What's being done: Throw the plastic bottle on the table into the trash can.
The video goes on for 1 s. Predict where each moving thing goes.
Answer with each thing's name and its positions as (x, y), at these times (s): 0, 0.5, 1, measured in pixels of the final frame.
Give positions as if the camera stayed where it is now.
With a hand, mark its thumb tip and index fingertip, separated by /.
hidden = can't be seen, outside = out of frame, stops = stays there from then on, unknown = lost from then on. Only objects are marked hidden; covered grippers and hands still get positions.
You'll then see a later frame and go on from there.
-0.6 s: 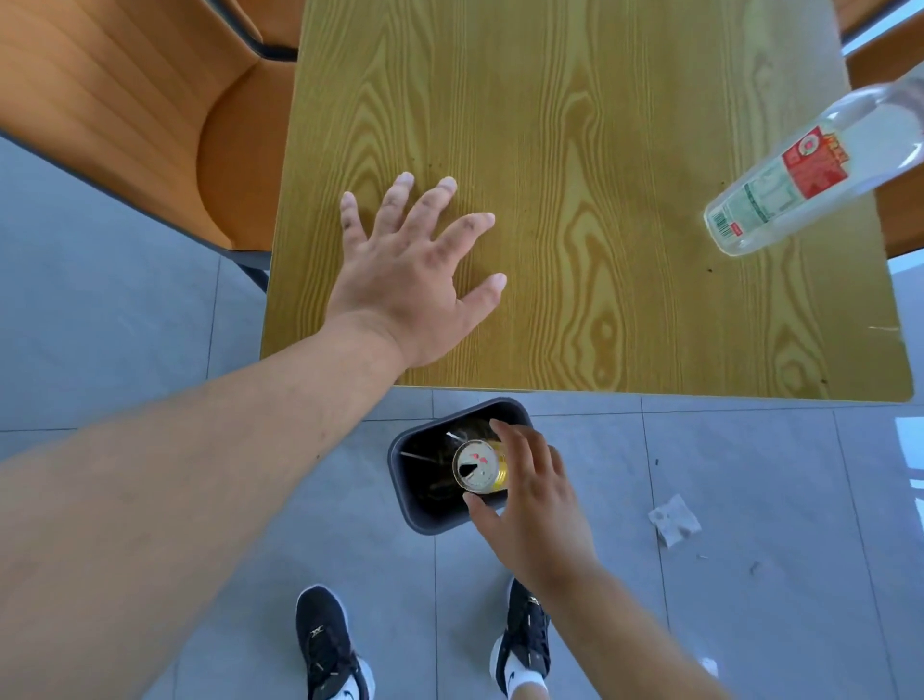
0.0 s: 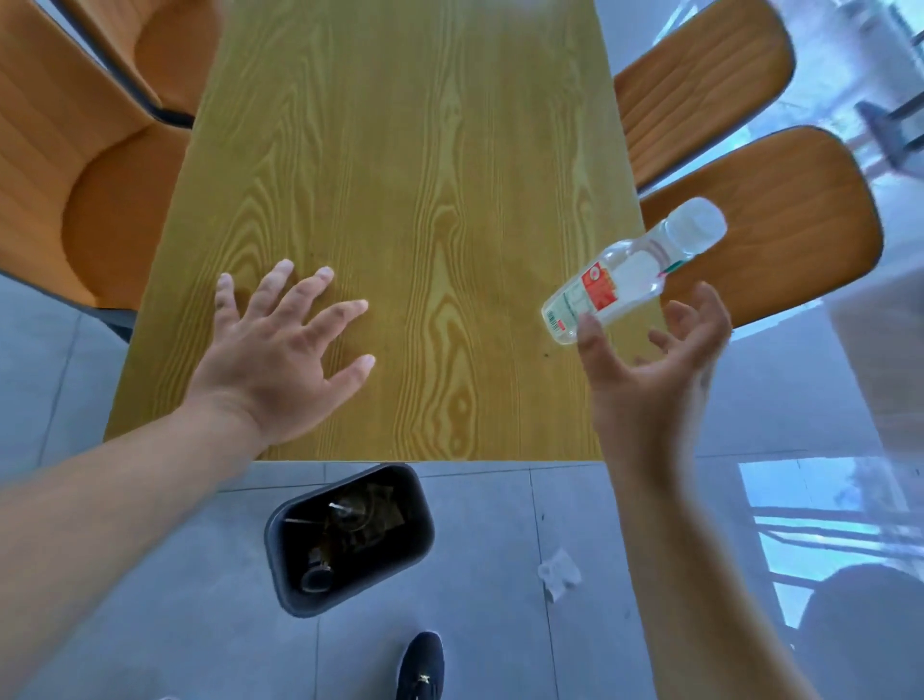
clear plastic bottle with white cap: (627, 276) (572, 294) (386, 547)
right hand: (583, 320)/(688, 294) (536, 313)/(600, 280) (350, 601)/(400, 507)

